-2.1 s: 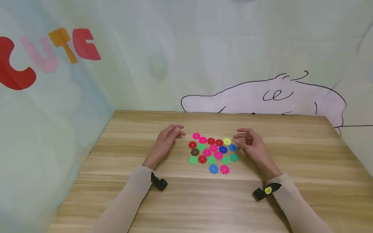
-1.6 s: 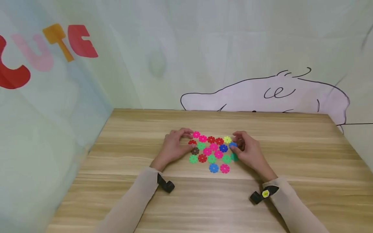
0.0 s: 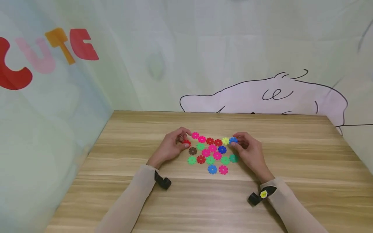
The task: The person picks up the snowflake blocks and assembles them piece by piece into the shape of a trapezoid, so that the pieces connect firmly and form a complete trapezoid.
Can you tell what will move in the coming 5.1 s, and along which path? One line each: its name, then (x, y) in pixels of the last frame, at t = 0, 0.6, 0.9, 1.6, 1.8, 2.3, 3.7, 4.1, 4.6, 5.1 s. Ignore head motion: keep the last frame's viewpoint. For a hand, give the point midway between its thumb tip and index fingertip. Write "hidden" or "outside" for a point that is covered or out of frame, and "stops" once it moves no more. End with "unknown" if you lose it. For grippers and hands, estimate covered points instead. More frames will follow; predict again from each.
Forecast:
red snowflake block: (186, 142) (199, 142) (203, 144) (210, 152) (210, 154) (209, 156) (201, 145) (202, 145) (205, 147) (206, 148)
light blue snowflake block: (233, 140) (230, 139) (224, 144) (218, 150) (217, 151) (215, 152) (207, 142) (207, 142) (210, 145) (211, 146)
yellow snowflake block: (226, 141) (226, 141) (226, 141) (226, 141) (226, 141) (226, 141) (228, 141) (227, 140) (220, 144) (218, 144)
left hand: (184, 140) (194, 141) (197, 142) (204, 148) (203, 149) (203, 150) (194, 141) (195, 141) (197, 143) (198, 145)
right hand: (224, 139) (224, 140) (218, 144) (212, 150) (211, 151) (209, 153) (220, 140) (220, 138) (214, 143) (212, 142)

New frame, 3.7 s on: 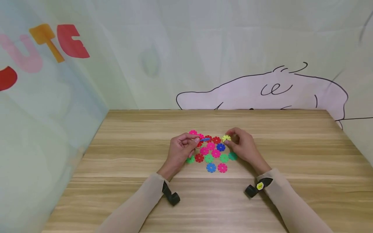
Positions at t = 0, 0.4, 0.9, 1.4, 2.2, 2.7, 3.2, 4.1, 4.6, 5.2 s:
red snowflake block: (199, 143) (199, 143) (202, 146) (203, 147) hidden hidden hidden hidden hidden (197, 159)
light blue snowflake block: (205, 140) (205, 140) (208, 143) (209, 144) (209, 146) (206, 150) (204, 153) stops
yellow snowflake block: (226, 138) (225, 137) (218, 142) (216, 142) (214, 143) (211, 146) (209, 148) stops
left hand: (192, 139) (192, 139) (195, 141) (196, 143) (196, 144) stops
right hand: (218, 137) (218, 135) (212, 140) (210, 140) (208, 142) (207, 143) (204, 145) (216, 141) (214, 142) (210, 143)

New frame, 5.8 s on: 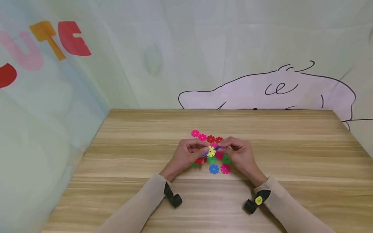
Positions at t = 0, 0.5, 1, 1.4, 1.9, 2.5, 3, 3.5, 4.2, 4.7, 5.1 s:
right hand: (210, 147) (208, 151) (213, 139) (214, 136) (212, 139) (213, 138) (213, 136) (214, 136) (213, 138) stops

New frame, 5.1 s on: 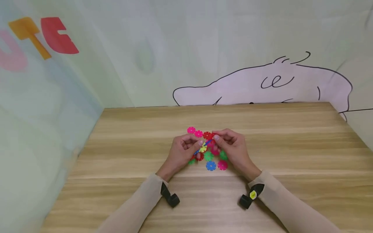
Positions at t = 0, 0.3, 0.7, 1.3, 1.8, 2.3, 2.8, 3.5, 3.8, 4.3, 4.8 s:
light blue snowflake block: (197, 153) (195, 155) (192, 159) (193, 159) (193, 159) (193, 159) (193, 161) (192, 162) stops
yellow snowflake block: (203, 148) (198, 154) (198, 154) (198, 155) (198, 155) (198, 155) (199, 157) stops
dark blue snowflake block: (208, 142) (204, 148) (204, 149) (204, 149) (204, 149) (204, 149) (204, 150) (203, 151) stops
red snowflake block: (213, 138) (208, 141) (209, 143) (209, 144) (209, 144) (209, 144) (209, 144) (208, 145) stops
pink snowflake block: (216, 151) (216, 151) (216, 151) (216, 151) (216, 150) (219, 143) (218, 144) (215, 145) stops
right hand: (206, 135) (203, 140) (208, 137) (214, 141) (209, 149) (212, 143) (211, 146) (208, 146) (210, 143) (229, 143) (227, 152)

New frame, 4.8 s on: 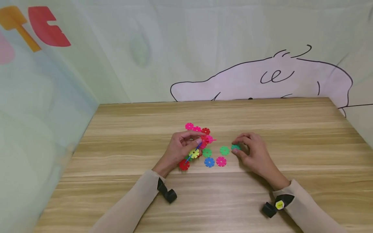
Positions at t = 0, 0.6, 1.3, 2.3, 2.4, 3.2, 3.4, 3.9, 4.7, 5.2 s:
red snowflake block: (184, 166) (184, 166) (184, 166) (184, 166) (183, 166) (183, 171) (176, 174) (175, 176) (171, 171) (170, 176)
light blue snowflake block: (189, 159) (189, 159) (190, 159) (189, 160) (189, 160) (187, 165) (182, 169) (180, 170) (173, 165) (173, 169)
yellow snowflake block: (194, 153) (194, 153) (195, 154) (195, 155) (194, 155) (191, 160) (186, 163) (184, 164) (175, 158) (176, 162)
dark blue snowflake block: (199, 146) (199, 146) (199, 147) (199, 149) (199, 149) (196, 154) (193, 153) (188, 152) (178, 151) (180, 155)
red snowflake block: (204, 140) (204, 140) (205, 141) (205, 143) (205, 143) hidden hidden hidden (182, 145) (185, 150)
pink snowflake block: (212, 140) (212, 140) (212, 141) (212, 143) (212, 143) (207, 146) (204, 150) (202, 150) (189, 141) (191, 145)
teal snowflake block: (235, 148) (235, 148) (227, 144) (220, 143) (218, 143) (214, 145) (210, 148) (207, 148) (196, 137) (197, 142)
left hand: (196, 138) (196, 138) (197, 139) (196, 142) (196, 142) (199, 141) (200, 142) (198, 143) (186, 135) (187, 139)
right hand: (225, 148) (225, 146) (221, 142) (212, 141) (211, 140) (210, 144) (205, 147) (210, 145) (215, 147) (211, 146)

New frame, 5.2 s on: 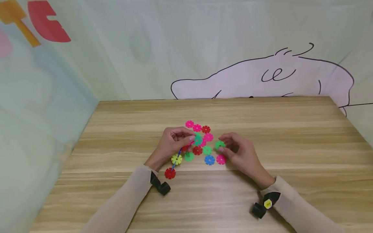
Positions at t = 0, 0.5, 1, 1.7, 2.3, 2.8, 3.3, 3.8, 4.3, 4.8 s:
red snowflake block: (185, 148) (189, 152) stops
pink snowflake block: (192, 143) (196, 148) stops
teal snowflake block: (198, 140) (203, 145) stops
light green snowflake block: (220, 146) (216, 143) (212, 145) (209, 146) (209, 145) stops
pink snowflake block: (221, 159) (221, 159) (221, 159) (221, 159) (221, 159) (221, 159) (223, 159) (227, 153) (225, 146) (218, 142)
left hand: (188, 137) (194, 141) stops
right hand: (212, 144) (210, 144) (206, 147) (201, 147) (209, 146) (214, 154) (214, 155) (218, 150) (217, 144) (210, 141)

